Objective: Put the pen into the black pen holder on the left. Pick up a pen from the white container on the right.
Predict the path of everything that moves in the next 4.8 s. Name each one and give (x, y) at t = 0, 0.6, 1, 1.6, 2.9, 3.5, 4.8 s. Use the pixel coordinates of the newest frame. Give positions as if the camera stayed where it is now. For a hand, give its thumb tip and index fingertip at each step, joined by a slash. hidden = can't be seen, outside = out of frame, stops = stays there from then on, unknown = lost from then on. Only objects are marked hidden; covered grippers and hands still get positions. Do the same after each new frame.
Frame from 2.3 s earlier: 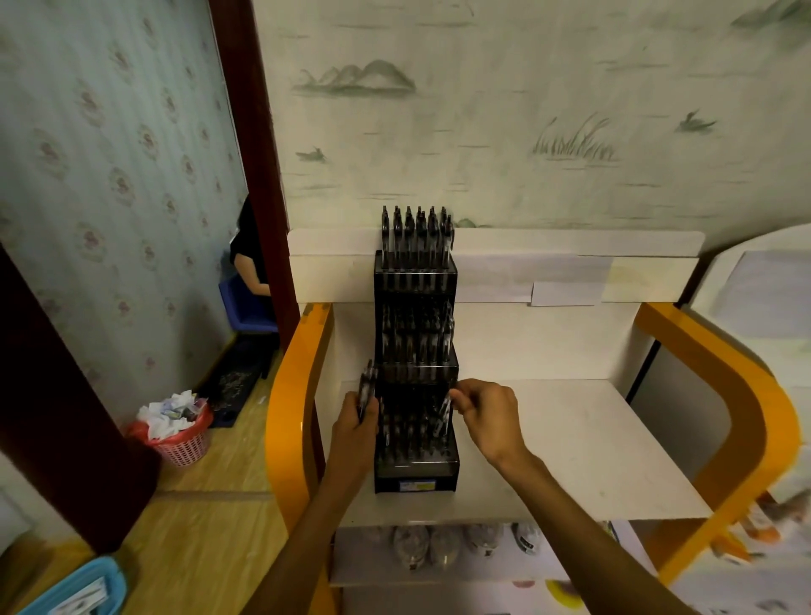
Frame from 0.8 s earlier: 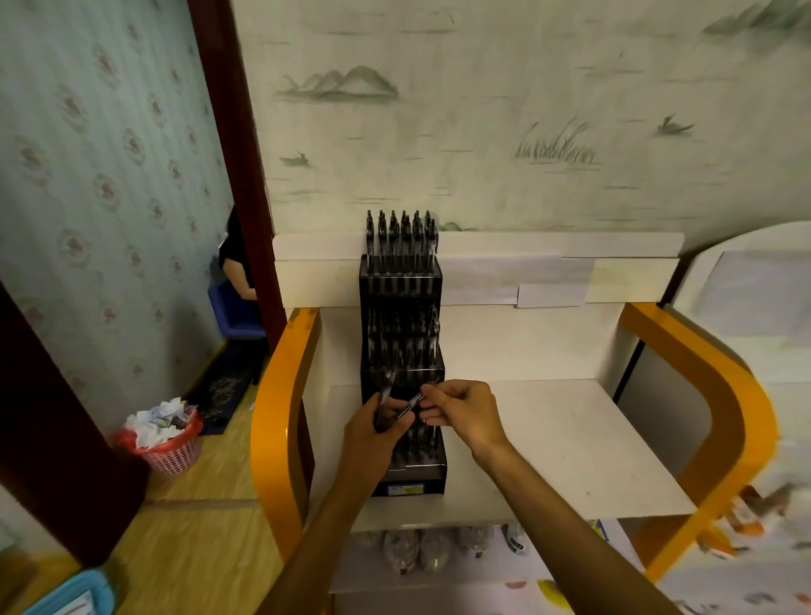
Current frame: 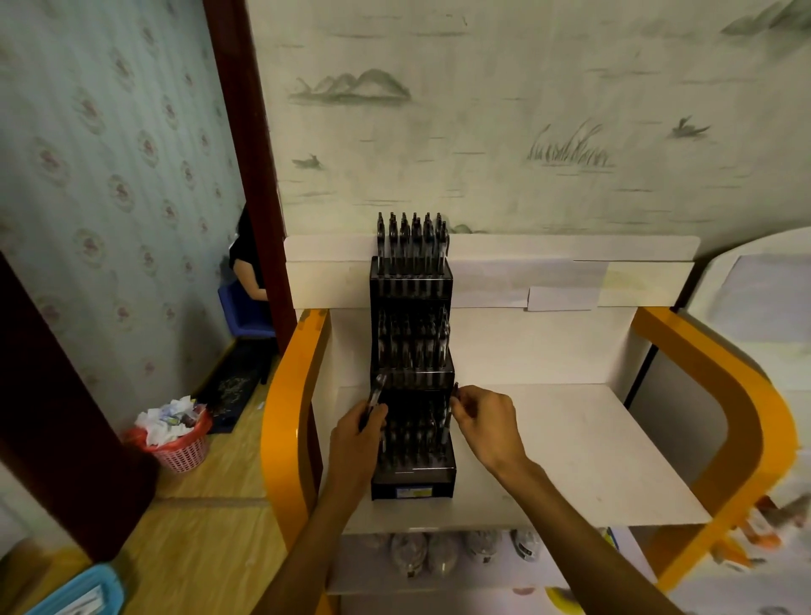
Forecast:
black gel pen: (450, 408) (446, 427) hidden hidden hidden hidden hidden
black gel pen: (374, 397) (375, 400) (392, 413) (399, 416) hidden hidden hidden
left hand: (382, 406)/(387, 423) (381, 408)/(389, 415) (391, 425)/(399, 421) (387, 423)/(390, 411) (440, 410)/(443, 384) (770, 482)/(757, 449) outside
right hand: (454, 398)/(454, 412) (446, 426)/(456, 449) (414, 403)/(409, 408) (413, 399)/(415, 399) (465, 430)/(466, 414) outside/(800, 478) outside

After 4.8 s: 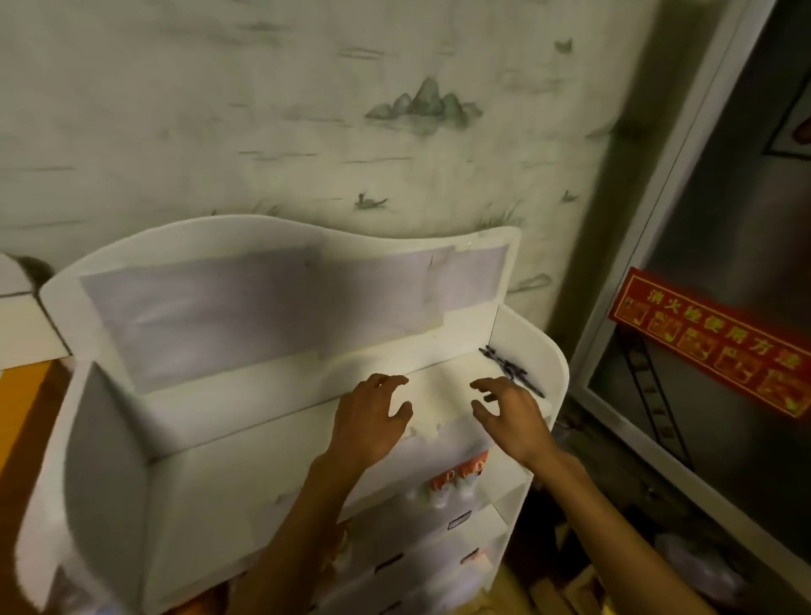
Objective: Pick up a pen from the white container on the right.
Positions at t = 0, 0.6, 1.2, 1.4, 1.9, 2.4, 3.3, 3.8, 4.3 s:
bunch of black gel pens: (511, 369) (511, 369) (511, 369) (512, 367) (511, 370) (505, 368) (432, 369) stops
left hand: (410, 399)/(405, 377) (500, 363)/(485, 358) (527, 363)/(499, 378) (518, 352)/(514, 376) (510, 356)/(510, 366) (512, 357)/(507, 362) (443, 369)/(449, 373) (440, 363)/(434, 370) (453, 364)/(448, 379)
right hand: (471, 404)/(469, 385) (545, 327)/(537, 313) (553, 321)/(546, 309) (553, 318)/(546, 306) (554, 321)/(547, 310) (545, 312)/(538, 301) (490, 347)/(481, 328) (489, 351)/(479, 333) (492, 354)/(482, 336)

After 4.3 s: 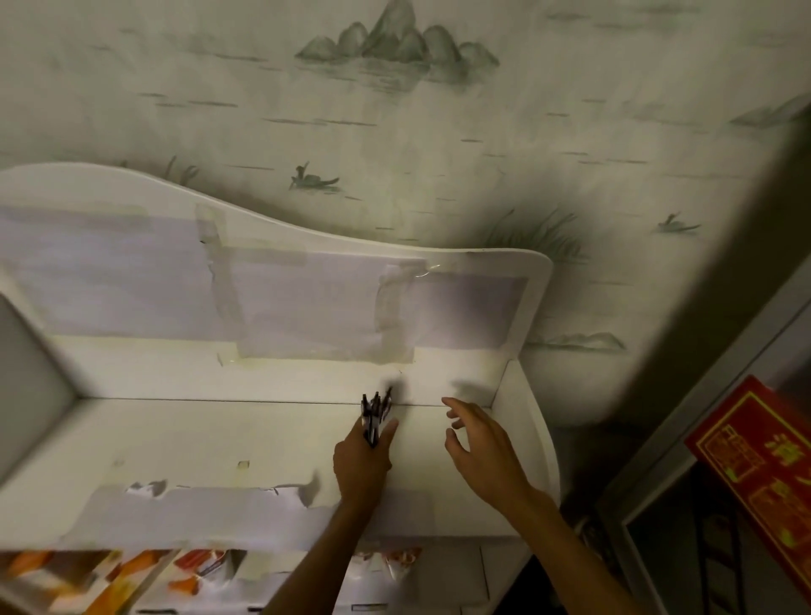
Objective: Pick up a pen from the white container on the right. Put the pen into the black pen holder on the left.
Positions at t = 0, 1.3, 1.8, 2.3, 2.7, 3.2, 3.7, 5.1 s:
bunch of black gel pens: (374, 418) outside outside outside outside outside outside outside
left hand: (393, 419)/(385, 435) outside outside outside outside outside outside outside
right hand: (445, 429)/(444, 397) outside outside outside outside outside outside outside

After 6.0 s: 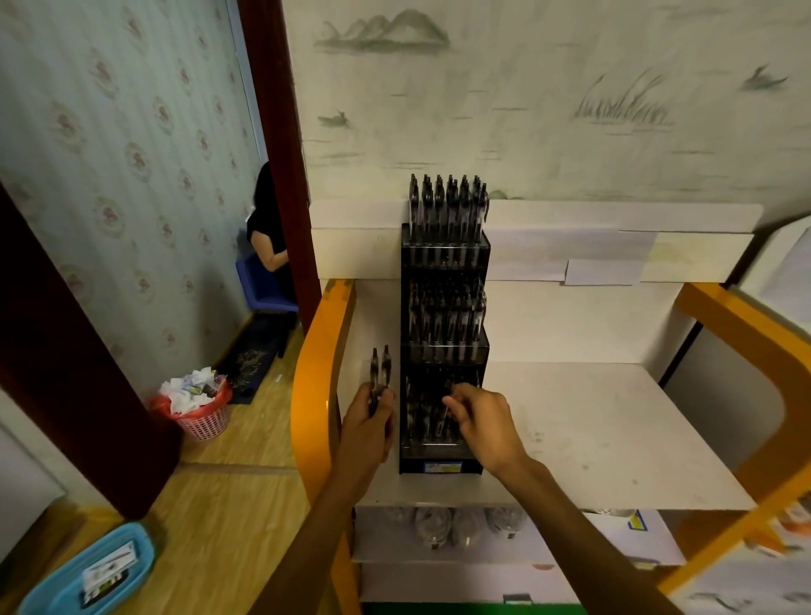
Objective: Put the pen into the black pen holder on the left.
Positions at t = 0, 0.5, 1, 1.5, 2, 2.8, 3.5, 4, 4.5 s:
bunch of black gel pens: (380, 378) (391, 377) (410, 375) (418, 385) (398, 379) hidden hidden hidden hidden
black gel pen: hidden hidden hidden (441, 381) (458, 403) hidden hidden hidden hidden
black gel pen: hidden hidden hidden hidden hidden (432, 384) (478, 393) (475, 404) (470, 415)
left hand: (388, 391)/(397, 398) (391, 390)/(407, 390) (407, 387)/(420, 389) (419, 397)/(431, 402) (401, 386)/(403, 405) (428, 395)/(430, 403) (440, 400)/(433, 378) (422, 400)/(418, 379) (422, 385)/(420, 368)
right hand: (448, 395)/(454, 411) (440, 415)/(447, 427) (449, 384)/(445, 381) (452, 370)/(450, 371) (464, 388)/(467, 395) (455, 389)/(454, 411) (488, 378)/(493, 394) (478, 385)/(479, 393) (464, 410)/(475, 424)

